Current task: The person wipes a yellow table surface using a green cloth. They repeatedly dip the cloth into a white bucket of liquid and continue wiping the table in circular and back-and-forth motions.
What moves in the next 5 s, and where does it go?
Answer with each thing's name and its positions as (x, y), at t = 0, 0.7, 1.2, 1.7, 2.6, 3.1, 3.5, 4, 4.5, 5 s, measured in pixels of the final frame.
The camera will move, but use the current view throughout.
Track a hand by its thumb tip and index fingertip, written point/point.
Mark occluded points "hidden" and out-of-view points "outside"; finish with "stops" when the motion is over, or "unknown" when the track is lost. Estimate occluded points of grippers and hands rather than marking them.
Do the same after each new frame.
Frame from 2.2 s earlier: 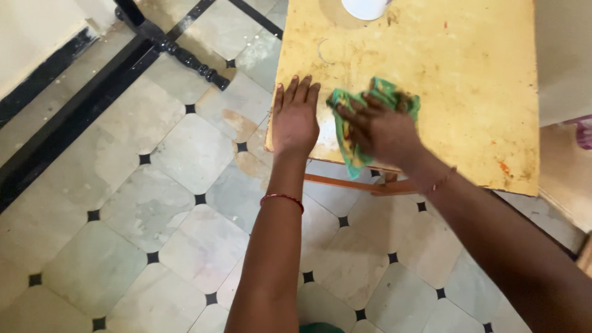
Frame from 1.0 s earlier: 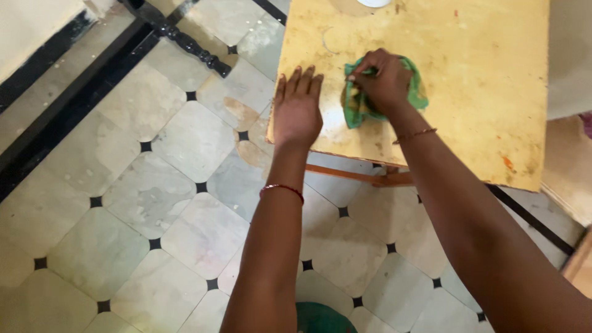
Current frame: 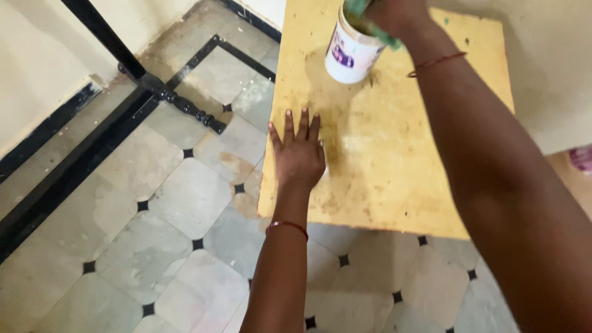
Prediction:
green patterned cloth: (372, 20) (399, 20) (424, 21) (412, 39) (373, 123) (380, 137) (349, 149) (340, 148) (362, 166) (367, 151)
left hand: (321, 143)/(317, 114) (320, 139)/(316, 108) (320, 138)/(317, 108) (321, 141)/(318, 111) (308, 133)/(317, 116) (304, 165)/(306, 134) (302, 164)/(299, 126) (303, 163)/(299, 129) (303, 167)/(306, 134) (304, 165)/(309, 135)
right hand: (366, 17)/(366, 12) (376, 32)/(373, 23) (398, 19)/(393, 12) (418, 39)/(419, 29) (335, 136)/(336, 136) (406, 119)/(408, 114) (403, 153)/(386, 131) (317, 157)/(309, 137) (350, 167)/(351, 156) (334, 130)/(339, 130)

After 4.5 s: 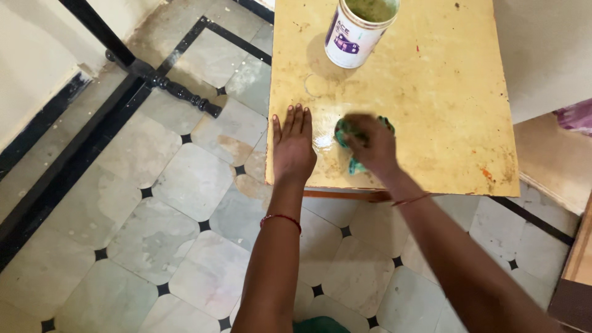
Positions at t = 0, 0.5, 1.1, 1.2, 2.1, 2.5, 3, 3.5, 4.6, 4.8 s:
green patterned cloth: (361, 137) (366, 123) (370, 125) (369, 139) (363, 125) (366, 131) (368, 142) (369, 142) (361, 156) (350, 145)
left hand: (303, 142)/(305, 109) (304, 140)/(308, 110) (305, 140)/(308, 110) (305, 140)/(308, 111) (302, 138)/(307, 111) (304, 140)/(308, 112) (303, 138)/(309, 111) (304, 136)/(308, 109) (295, 136)/(301, 99) (293, 136)/(302, 101)
right hand: (349, 139)/(350, 128) (332, 103)/(337, 103) (333, 119)/(338, 120) (331, 140)/(336, 141) (324, 115)/(330, 114) (331, 117)/(334, 116) (340, 128)/(343, 127) (342, 142)/(348, 138) (323, 147)/(324, 148) (315, 119)/(320, 119)

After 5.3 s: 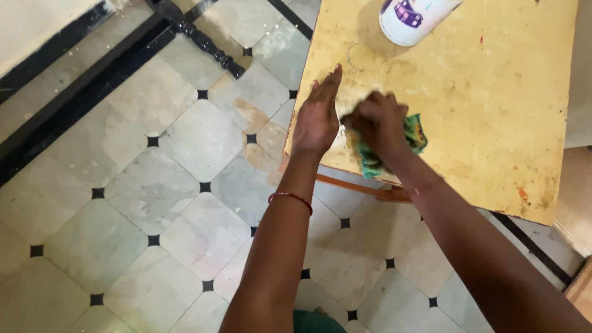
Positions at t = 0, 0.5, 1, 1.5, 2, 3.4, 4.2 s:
green patterned cloth: (388, 143) (386, 152) (377, 110) (387, 148) (393, 115) (387, 104) (390, 122)
left hand: (327, 100)/(338, 68) (328, 98)/(342, 67) (330, 98)/(341, 73) (327, 100)/(337, 72) (330, 102)/(343, 74) (331, 108)/(346, 73) (331, 106)/(347, 77)
right hand: (348, 119)/(350, 120) (356, 149)/(356, 144) (342, 69)/(352, 63) (351, 133)/(356, 134) (360, 90)/(359, 80) (344, 110)/(344, 108) (355, 139)/(354, 136)

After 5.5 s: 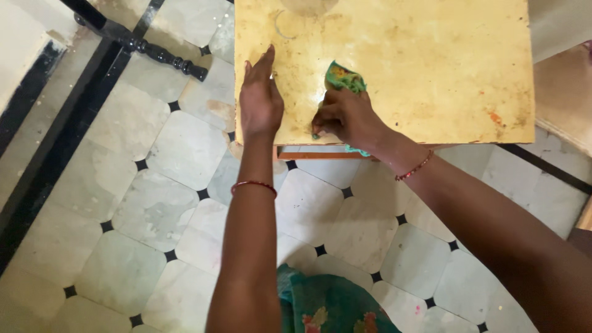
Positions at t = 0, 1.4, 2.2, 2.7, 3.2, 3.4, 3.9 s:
green patterned cloth: (344, 97) (349, 89) (332, 39) (337, 58) (332, 31) (334, 31) (329, 59)
left hand: (265, 80)/(271, 46) (272, 78)/(280, 47) (273, 85)/(264, 47) (276, 82)/(263, 44) (272, 83)/(261, 43) (267, 85)/(266, 48) (258, 79)/(254, 35)
right hand: (319, 128)/(318, 128) (317, 118)/(315, 119) (287, 36)/(292, 38) (309, 76)/(303, 68) (279, 21)/(282, 13) (292, 43)/(293, 41) (279, 64)/(284, 59)

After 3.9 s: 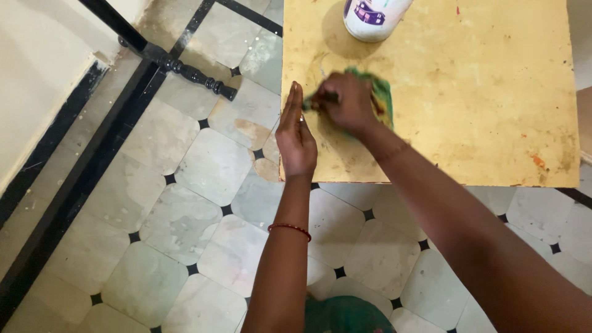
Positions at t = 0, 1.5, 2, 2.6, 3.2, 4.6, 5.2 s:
green patterned cloth: (364, 100) (403, 95) (407, 110) (392, 86) (381, 133) (373, 111) (326, 95)
left hand: (297, 121)/(297, 83) (353, 149)/(315, 102) (354, 147)/(315, 101) (349, 143)/(314, 101) (333, 149)/(317, 104) (335, 148)/(316, 108) (331, 150)/(309, 106)
right hand: (316, 104)/(321, 100) (373, 100)/(372, 100) (366, 126)/(369, 129) (350, 98)/(348, 100) (412, 70)/(402, 62) (346, 113)/(336, 107) (330, 120)/(317, 83)

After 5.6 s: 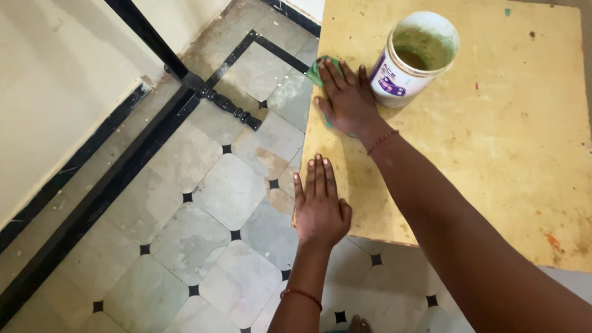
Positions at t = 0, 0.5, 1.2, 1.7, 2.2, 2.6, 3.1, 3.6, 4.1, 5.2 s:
green patterned cloth: (330, 80) (325, 127) (327, 80) (330, 187) (513, 183) (498, 185) (422, 143) (421, 185) (405, 173) (432, 123)
left hand: (341, 202)/(324, 160) (342, 202)/(321, 162) (339, 202)/(321, 161) (322, 184)/(307, 164) (356, 172)/(336, 143) (358, 175)/(341, 143) (359, 174)/(341, 144) (362, 175)/(337, 142) (366, 176)/(338, 144) (368, 177)/(339, 144)
right hand: (319, 99)/(324, 65) (331, 151)/(317, 122) (313, 102)/(312, 71) (313, 226)/(312, 187) (515, 201)/(527, 175) (512, 197)/(538, 176) (408, 162)/(431, 136) (399, 205)/(422, 174) (379, 200)/(403, 164) (409, 155)/(427, 124)

